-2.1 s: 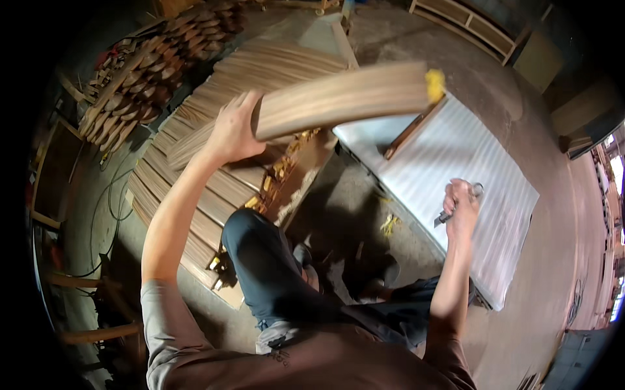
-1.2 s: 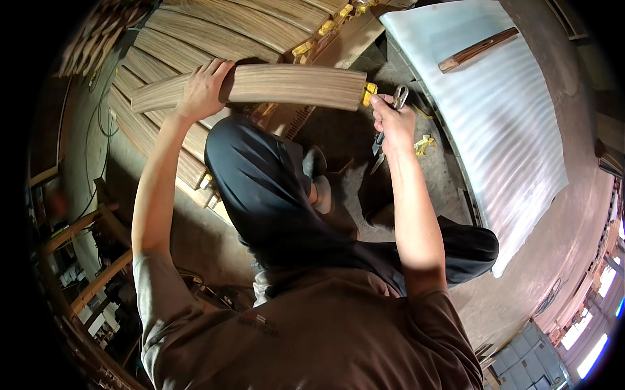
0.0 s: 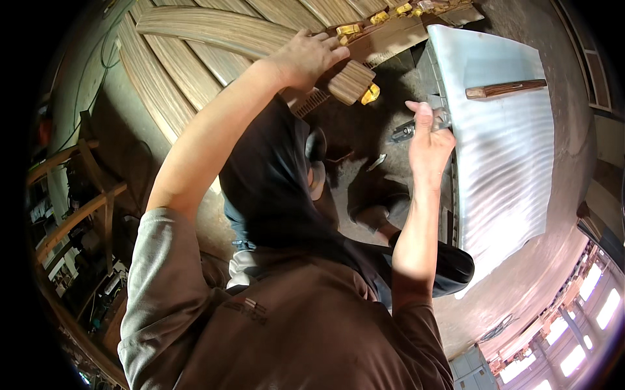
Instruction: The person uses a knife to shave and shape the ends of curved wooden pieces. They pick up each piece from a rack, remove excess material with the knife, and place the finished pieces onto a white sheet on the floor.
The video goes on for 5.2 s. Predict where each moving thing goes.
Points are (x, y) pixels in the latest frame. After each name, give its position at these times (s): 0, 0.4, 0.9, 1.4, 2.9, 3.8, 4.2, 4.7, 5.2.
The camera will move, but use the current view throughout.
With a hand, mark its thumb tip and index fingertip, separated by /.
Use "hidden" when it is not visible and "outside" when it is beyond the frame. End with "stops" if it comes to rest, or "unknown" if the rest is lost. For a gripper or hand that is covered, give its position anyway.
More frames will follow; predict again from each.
metal utility knife: (420, 125) (412, 105) (414, 118) (367, 106) (373, 103) hidden hidden (486, 140) (476, 175)
curved wooden piece: (256, 37) (255, 36) (259, 35) (257, 35) (262, 30) (253, 0) (259, 26) (384, 30) (461, 115)
left hand: (307, 84)/(345, 51) (304, 81)/(348, 49) (304, 84)/(345, 52) (301, 80)/(343, 50) (308, 67)/(350, 44) (324, 39)/(338, 17) (187, 8)/(212, 13) outside (477, 123)/(470, 110)
right hand: (422, 104)/(417, 104) (409, 102)/(412, 95) (405, 114)/(404, 112) (378, 103)/(374, 87) (365, 99)/(371, 100) (367, 69)/(381, 48) (320, 91)/(338, 65) (471, 133)/(491, 127) (514, 180)/(496, 162)

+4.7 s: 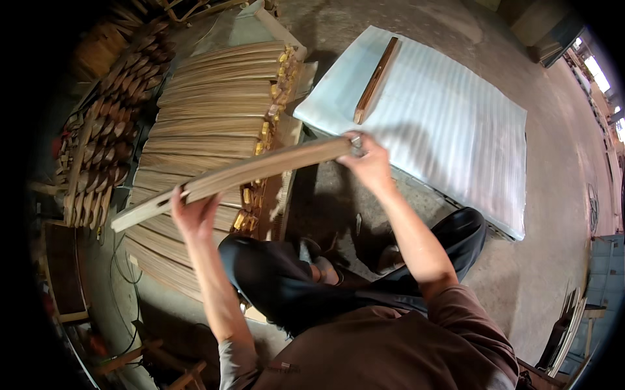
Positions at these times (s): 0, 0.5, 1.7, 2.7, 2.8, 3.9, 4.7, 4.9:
metal utility knife: (356, 145) (392, 164) (454, 136) (426, 129) (429, 129) (428, 127) (434, 129) (435, 127)
curved wooden piece: (239, 174) (330, 153) (416, 100) (386, 79) (385, 80) (390, 89) (394, 87) (393, 82)
left hand: (177, 186)/(196, 172) (336, 148)/(332, 144) (383, 156)/(379, 135) (373, 102)/(358, 87) (371, 104)/(350, 90) (362, 102)/(350, 95) (405, 117)/(388, 112) (390, 107)/(379, 101)
right hand: (344, 155)/(351, 136) (408, 135)/(396, 140) (447, 113)/(443, 115) (412, 128)/(408, 127) (413, 129)/(409, 128) (413, 125)/(410, 125) (419, 123)/(415, 123) (420, 123)/(416, 121)

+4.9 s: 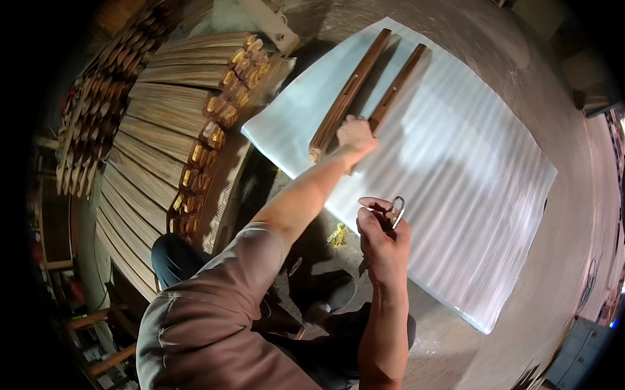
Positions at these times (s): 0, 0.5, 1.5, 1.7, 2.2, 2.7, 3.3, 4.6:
metal utility knife: (389, 222) (377, 215) (365, 210) (365, 216) (363, 215) (335, 220) (320, 337) (246, 324)
curved wooden piece: (386, 102) (371, 100) (357, 83) (353, 83) stops
curved wooden piece: (349, 92) (349, 92) (348, 76) (343, 77) stops
curved wooden piece: hidden hidden hidden hidden hidden (127, 269) (127, 269) (115, 248)
left hand: (370, 139)/(359, 126) (342, 141)/(322, 115) (318, 136)/(299, 109) (312, 139)/(303, 114) (310, 140)/(288, 116) (122, 223)/(118, 220) (154, 283)/(156, 290) (109, 272)/(111, 253)
right hand: (361, 212)/(361, 204) (349, 211)/(348, 205) (330, 213)/(332, 205) (333, 216)/(336, 206) (344, 203)/(340, 200) (328, 225)/(335, 229) (312, 330)/(311, 331) (232, 315)/(234, 310)

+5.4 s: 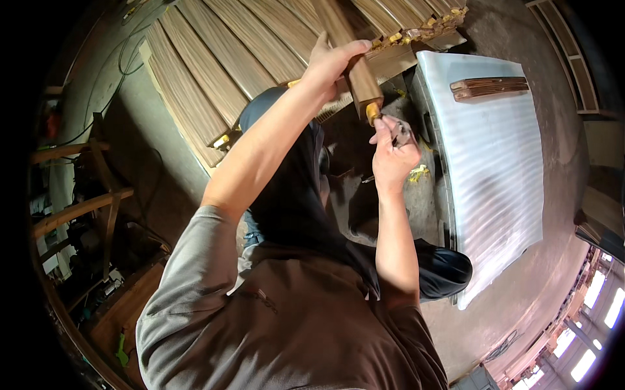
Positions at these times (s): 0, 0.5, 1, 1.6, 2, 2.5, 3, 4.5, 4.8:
metal utility knife: (398, 136) (408, 133) (434, 135) (402, 142) (410, 174) (382, 145) (409, 125) (440, 166) (395, 142)
curved wooden piece: (345, 41) (349, 46) (334, 50) (335, 50) (335, 48) (333, 47) (335, 47) (345, 38) (334, 32)
left hand: (364, 45)/(345, 39) (352, 45)/(364, 55) (322, 35)/(361, 49) (329, 39)/(362, 52) (322, 34)/(360, 43) (314, 32)/(357, 37) (317, 33)/(360, 37) (344, 43)/(366, 40) (364, 67)/(365, 70)
right hand: (379, 120)/(381, 119) (390, 119)/(387, 119) (446, 123)/(433, 124) (400, 128)/(396, 125) (410, 149)/(398, 157) (371, 122)/(376, 113) (385, 110)/(386, 110) (428, 159)/(425, 170) (405, 115)/(388, 127)

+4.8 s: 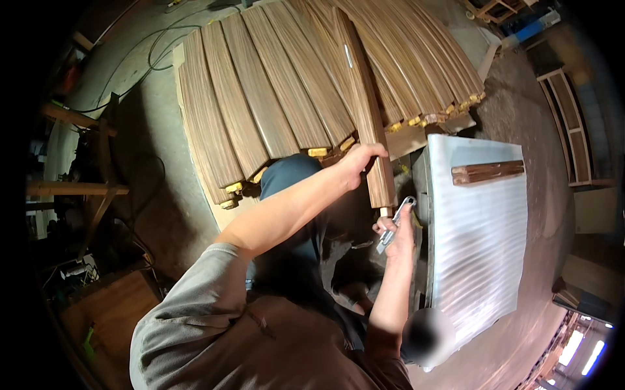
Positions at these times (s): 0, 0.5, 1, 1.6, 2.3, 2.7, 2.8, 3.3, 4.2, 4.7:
metal utility knife: (394, 225) (390, 239) (465, 291) (469, 209) (489, 223) (474, 239) (460, 232) (481, 301) (452, 236) (398, 202)
curved wooden piece: (365, 107) (379, 114) (414, 143) (421, 189) (424, 189) (429, 184) (429, 187) (447, 186) (373, 137) (313, 116)
white paper scrap: (349, 57) (360, 59) (420, 107) (437, 178) (465, 221) (455, 227) (434, 214) (420, 223) (396, 238) (396, 238)
left hand: (385, 153)/(385, 154) (400, 162)/(399, 159) (429, 165)/(413, 146) (417, 222)/(403, 190) (411, 221)/(402, 185) (412, 222)/(418, 190) (415, 227)/(427, 197) (417, 233)/(436, 204) (321, 126)/(352, 101) (275, 92)/(306, 82)
right hand: (409, 204)/(391, 209) (408, 213)/(396, 209) (481, 283)/(467, 275) (471, 197)/(472, 190) (498, 208)/(486, 211) (478, 229)/(471, 225) (463, 220)/(459, 218) (494, 301)/(483, 293) (450, 219)/(447, 212) (390, 186)/(385, 186)

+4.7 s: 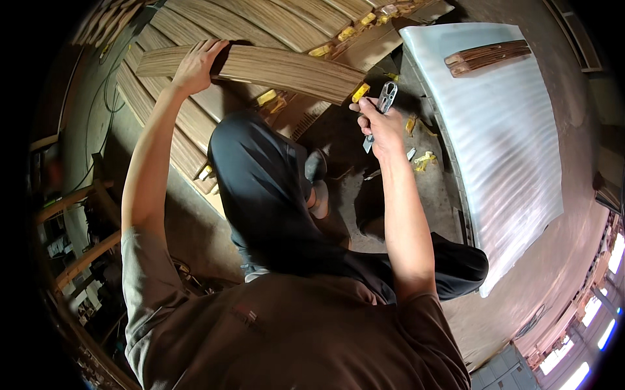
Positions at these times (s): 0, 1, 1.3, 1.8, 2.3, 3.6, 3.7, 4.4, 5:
metal utility knife: (381, 113) (377, 112) (395, 119) (370, 118) (373, 99) (367, 102) (365, 103) (373, 114) (375, 104)
curved wooden piece: (252, 65) (246, 64) (250, 60) (248, 60) (255, 52) (244, 55) (242, 56) (259, 60) (259, 61)
left hand: (203, 67)/(226, 40) (304, 94)/(338, 62) (302, 85)/(333, 52) (297, 83)/(323, 64) (300, 70)/(317, 56) (297, 81)/(310, 62) (297, 82)/(312, 60) (296, 98)/(321, 67) (298, 101)/(319, 67)
right hand: (362, 98)/(359, 100) (362, 100)/(364, 102) (386, 98)/(382, 101) (355, 99)/(355, 96) (350, 96)/(358, 91) (341, 101)/(343, 101) (342, 99)/(344, 99) (361, 97)/(361, 98) (368, 100)/(367, 94)

